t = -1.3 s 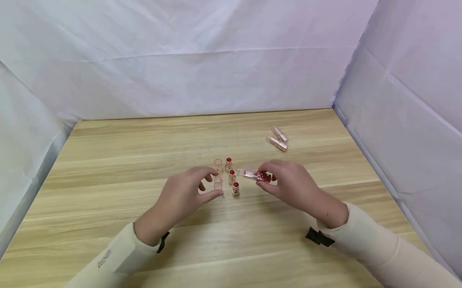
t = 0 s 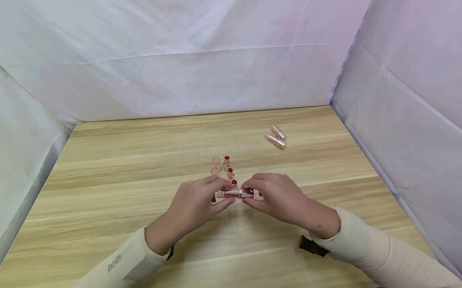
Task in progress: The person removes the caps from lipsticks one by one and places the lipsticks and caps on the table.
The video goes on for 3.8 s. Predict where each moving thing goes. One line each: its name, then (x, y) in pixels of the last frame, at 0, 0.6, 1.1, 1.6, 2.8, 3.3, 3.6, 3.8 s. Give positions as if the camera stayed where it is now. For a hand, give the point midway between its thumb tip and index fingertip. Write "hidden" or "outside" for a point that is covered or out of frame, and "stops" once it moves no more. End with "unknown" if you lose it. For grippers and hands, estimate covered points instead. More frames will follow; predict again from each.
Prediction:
clear pink lipstick cap: (227, 193) (224, 193) (216, 194) (214, 196) (214, 198) (216, 198) stops
left hand: (234, 196) (228, 195) (219, 196) (216, 199) (215, 202) (216, 203) stops
right hand: (244, 198) (245, 197) (247, 198) (243, 201) (237, 204) stops

